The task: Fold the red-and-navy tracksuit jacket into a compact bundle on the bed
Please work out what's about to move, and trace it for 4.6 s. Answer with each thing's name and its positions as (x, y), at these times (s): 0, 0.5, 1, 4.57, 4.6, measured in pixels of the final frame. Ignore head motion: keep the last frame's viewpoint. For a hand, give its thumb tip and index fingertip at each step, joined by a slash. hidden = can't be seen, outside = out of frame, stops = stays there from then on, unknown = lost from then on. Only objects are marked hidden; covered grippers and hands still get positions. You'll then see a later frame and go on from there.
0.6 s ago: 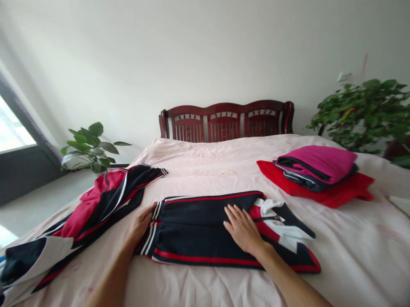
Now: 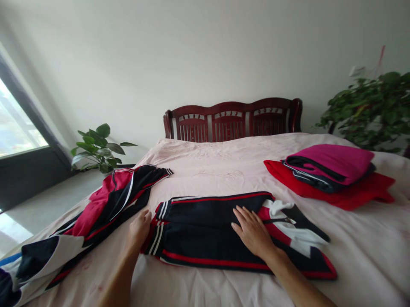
red-and-navy tracksuit jacket: (227, 232) (226, 231) (226, 231) (219, 237) (223, 235)
left hand: (150, 212)/(151, 212) (164, 209)/(161, 218) (158, 212)/(164, 215) unknown
right hand: (233, 223)/(233, 210) (233, 223)/(233, 210) (233, 223)/(232, 210) (278, 200)/(279, 205) (277, 200)/(279, 205)

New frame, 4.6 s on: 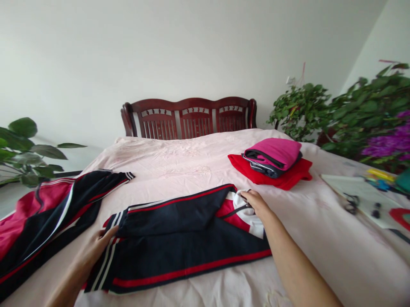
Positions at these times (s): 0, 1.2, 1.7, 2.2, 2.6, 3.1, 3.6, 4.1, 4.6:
red-and-navy tracksuit jacket: (189, 236) (189, 235) (191, 235) (191, 233) (198, 231) (197, 231) (202, 231) (215, 230) (216, 227)
right hand: (238, 191)/(239, 195) (245, 208)/(251, 210) (255, 209)/(256, 211) (222, 205)/(225, 193) (192, 205)/(194, 192) (190, 211)/(192, 197) (143, 232)/(146, 216) (185, 207)/(182, 208) (196, 199)/(194, 194)

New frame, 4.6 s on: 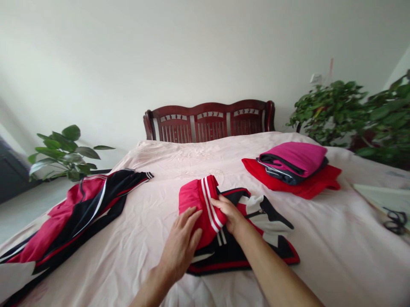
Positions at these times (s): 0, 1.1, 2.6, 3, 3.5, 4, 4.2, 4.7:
red-and-navy tracksuit jacket: (227, 229) (230, 230) (217, 227) (217, 231) (218, 233) (219, 234) (219, 230) (203, 224)
left hand: (199, 229)/(202, 212) (219, 271)/(228, 248) (242, 254)/(236, 225) (253, 290)/(247, 245) (221, 254)/(222, 233) (205, 214)/(205, 217) (208, 213)/(209, 209) (190, 202)/(195, 198)
right hand: (209, 200)/(207, 195) (209, 206)/(212, 193) (234, 188)/(231, 188) (208, 193)/(204, 183) (212, 201)/(212, 191) (236, 217)/(232, 211) (234, 217)/(230, 210) (223, 242)/(209, 225)

